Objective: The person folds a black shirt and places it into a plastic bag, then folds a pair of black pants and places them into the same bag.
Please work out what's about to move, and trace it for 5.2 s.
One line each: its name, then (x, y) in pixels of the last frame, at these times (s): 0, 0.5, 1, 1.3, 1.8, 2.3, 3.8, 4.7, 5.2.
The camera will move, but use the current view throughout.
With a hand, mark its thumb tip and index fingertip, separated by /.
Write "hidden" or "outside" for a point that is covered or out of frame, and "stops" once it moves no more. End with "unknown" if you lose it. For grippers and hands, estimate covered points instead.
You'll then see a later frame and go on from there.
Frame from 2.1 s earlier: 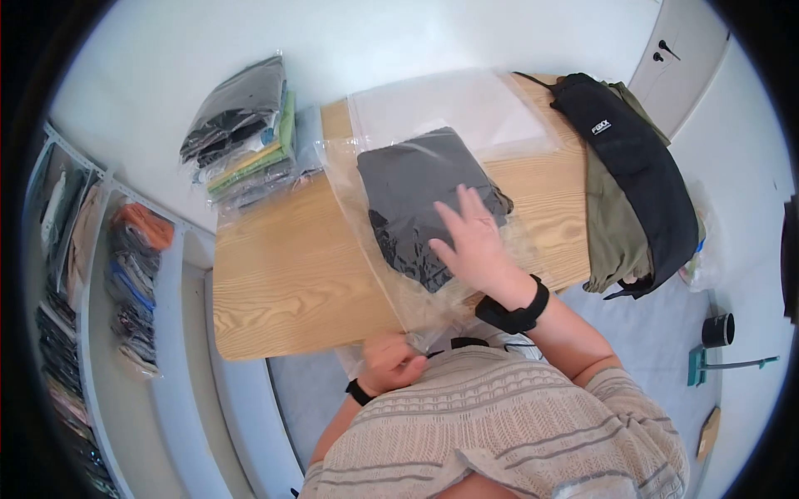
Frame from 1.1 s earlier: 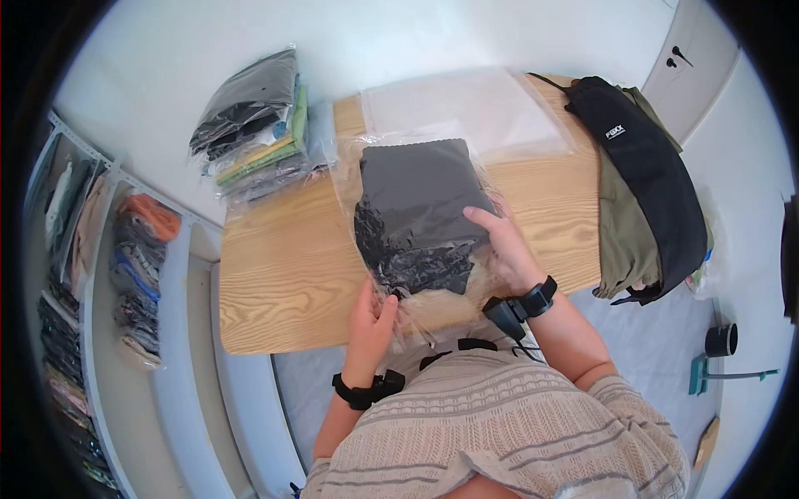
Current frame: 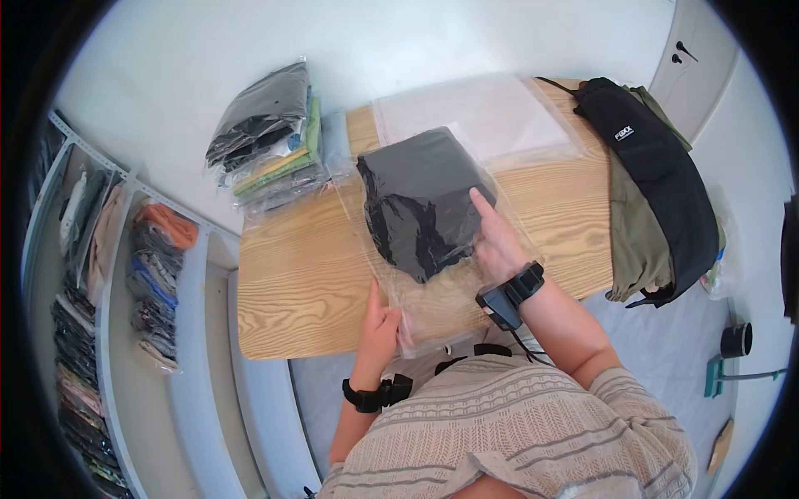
folded dark garment in clear plastic bag: (424, 210) (426, 213) (426, 216) (431, 235) (433, 241) (432, 233) (431, 238) (415, 238) (422, 236)
left hand: (396, 310)/(372, 278) (372, 292)/(379, 303) (374, 285)/(379, 301) (358, 308)/(362, 320) (366, 340)/(376, 322) (355, 311)/(364, 312) (351, 294)/(361, 312) (349, 292)/(353, 301) (410, 260)/(405, 216)
right hand: (469, 193)/(459, 191) (484, 293)/(474, 262) (520, 222)/(529, 241) (534, 264)/(540, 272) (534, 290)/(521, 275) (529, 270)/(524, 272) (525, 242)/(521, 263) (463, 240)/(451, 208) (456, 231)/(443, 200)

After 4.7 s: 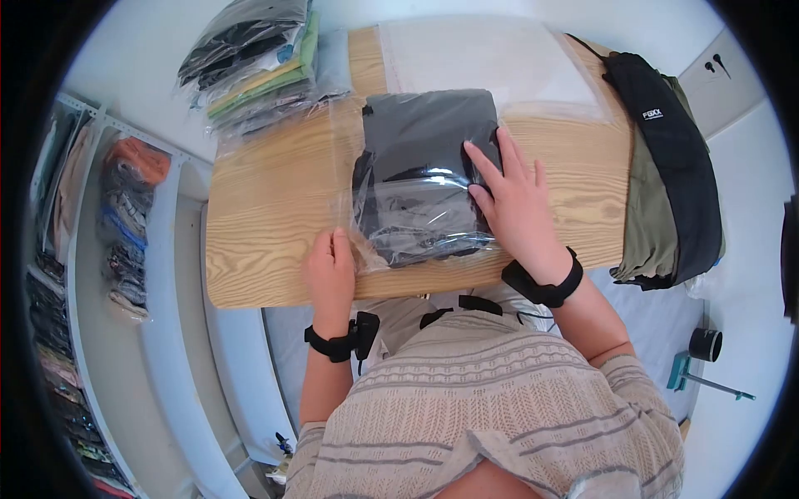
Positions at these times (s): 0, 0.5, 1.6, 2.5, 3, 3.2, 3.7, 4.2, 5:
folded dark garment in clear plastic bag: (424, 175) (435, 174) (438, 166) (433, 162) (440, 166) (446, 167) (442, 156) (457, 182) (416, 101)
left hand: (336, 232)/(340, 243) (416, 201)/(417, 147) (418, 192)/(420, 139) (415, 183)/(413, 129) (417, 181)/(413, 126) (410, 165)/(410, 113) (397, 241)/(412, 198) (374, 242)/(381, 202) (295, 174)/(275, 127)
right hand: (482, 185)/(475, 146) (476, 173)/(467, 135) (468, 178)/(454, 135) (469, 176)/(455, 137) (526, 242)/(501, 216) (522, 241)/(500, 218) (528, 227)/(512, 195) (529, 220)/(525, 172) (491, 5)/outside

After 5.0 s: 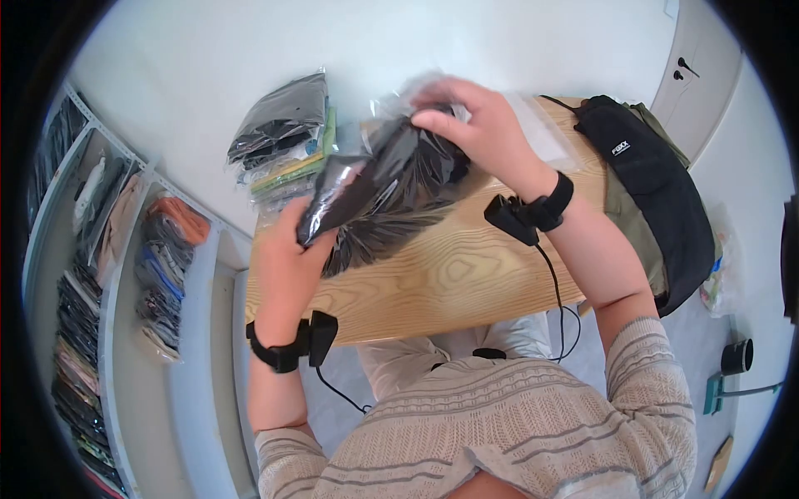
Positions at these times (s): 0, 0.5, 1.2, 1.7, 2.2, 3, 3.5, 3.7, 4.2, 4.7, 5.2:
folded dark garment in clear plastic bag: (390, 185) (397, 276) (395, 276) (398, 272) (274, 89) (277, 107) (275, 100) stops
black pants with white logo: (655, 193) (655, 193) (655, 193) (655, 193) (655, 193) (655, 193) (655, 193) (655, 193) (655, 193) (668, 201) (682, 154)
left hand: (323, 231)/(311, 202) (340, 302)/(342, 295) (343, 302)/(342, 293) (350, 311)/(339, 283) (203, 141)/(203, 125) (225, 120)/(227, 125) (193, 154)/(195, 155) (204, 185)/(198, 179) (343, 289)/(340, 283) (366, 292)/(365, 288) (364, 292)/(364, 289)
right hand: (414, 122)/(416, 101) (485, 209)/(481, 213) (439, 280)/(435, 267) (463, 298)/(451, 245) (335, 102)/(333, 54) (304, 105)/(328, 82) (345, 120)/(347, 94) (435, 131)/(430, 121) (637, 190)/(636, 185) (649, 178)/(654, 173) (762, 140)/(761, 132)

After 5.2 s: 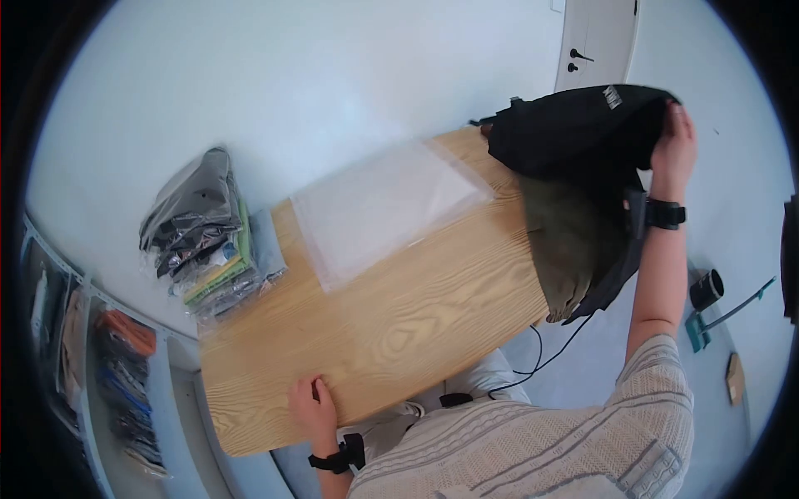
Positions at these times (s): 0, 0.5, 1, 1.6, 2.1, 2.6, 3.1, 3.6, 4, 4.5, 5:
black pants with white logo: (593, 150) (699, 265) (451, 215) (362, 222) (340, 359) (354, 385) (358, 412) (369, 393) (336, 267) (416, 331) (410, 332)
left hand: (318, 384)/(317, 381) (329, 390)/(317, 379) (403, 433)/(345, 362) (236, 352)/(236, 346) (158, 393)/(156, 384) (167, 416)/(156, 408) (176, 418)/(160, 395) (162, 421)/(153, 403) (130, 343)/(123, 322) (234, 431)/(240, 418) (290, 379)/(264, 344)

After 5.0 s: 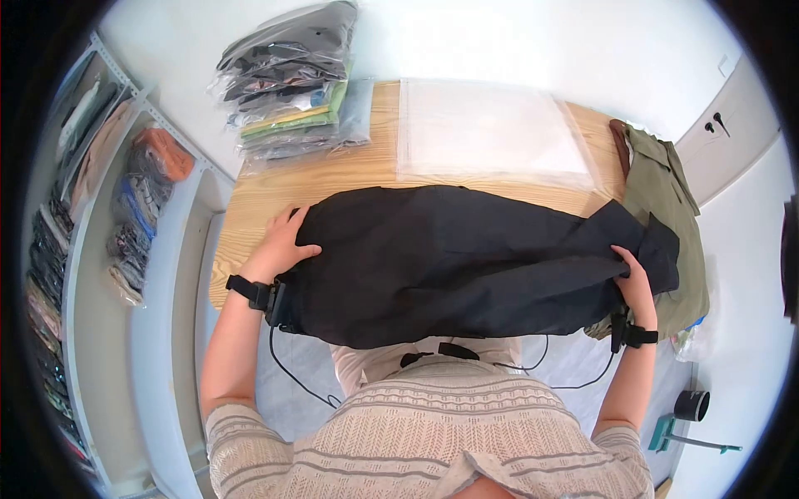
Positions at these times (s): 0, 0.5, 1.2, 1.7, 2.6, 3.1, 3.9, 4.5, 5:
black pants with white logo: (456, 264) (468, 266) (458, 251) (464, 205) (457, 231) (463, 220) (463, 242) (492, 243) (498, 242)
left hand: (315, 252)/(306, 205) (286, 221)/(276, 185) (278, 215)/(274, 182) (222, 194)/(212, 166) (335, 275)/(322, 227) (345, 279)/(321, 229) unknown
right hand: (615, 278)/(615, 247) (612, 276)/(618, 240) (655, 191)/(652, 180) (685, 191)/(687, 171) (594, 156)/(599, 146) (631, 133)/(628, 138) (668, 258)/(676, 256) (684, 251)/(684, 251) (706, 236)/(703, 236)

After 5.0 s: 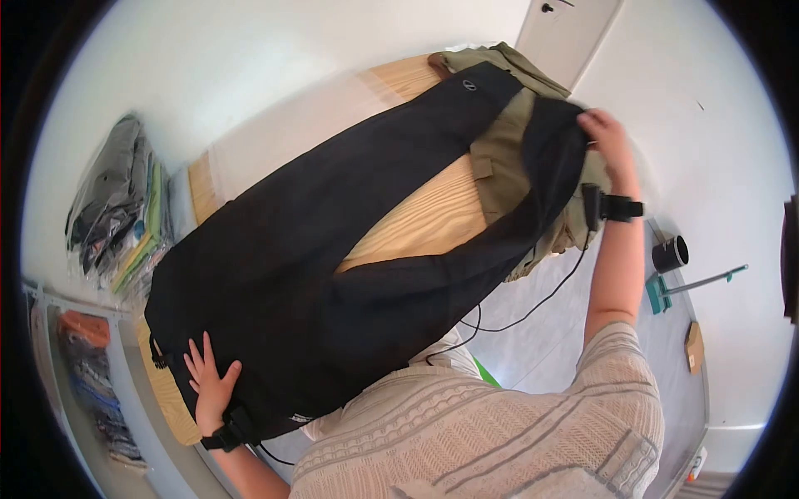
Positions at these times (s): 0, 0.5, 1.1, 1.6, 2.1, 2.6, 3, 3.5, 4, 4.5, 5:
black pants with white logo: (327, 274) (332, 279) (323, 272) (272, 351) (236, 345) (275, 268) (293, 246) (305, 234) (274, 274) (270, 334) (286, 324)
left hand: (238, 368)/(205, 335) (215, 373)/(185, 347) (253, 448)/(258, 430) (166, 466)/(164, 437) (135, 444)/(138, 430) (231, 401)/(208, 372) (260, 413)/(216, 369) (240, 403)/(230, 377) (221, 405)/(214, 380) (189, 435)/(187, 408) (164, 330)/(149, 308)
right hand: (581, 116)/(578, 117) (597, 158)/(604, 155) (588, 213)/(579, 218) (618, 145)/(602, 142) (589, 54)/(577, 51) (448, 121)/(448, 125) (435, 91)/(442, 103) (465, 77)/(476, 86) (456, 91)/(461, 98) (534, 194)/(530, 190) (541, 177)/(539, 171)

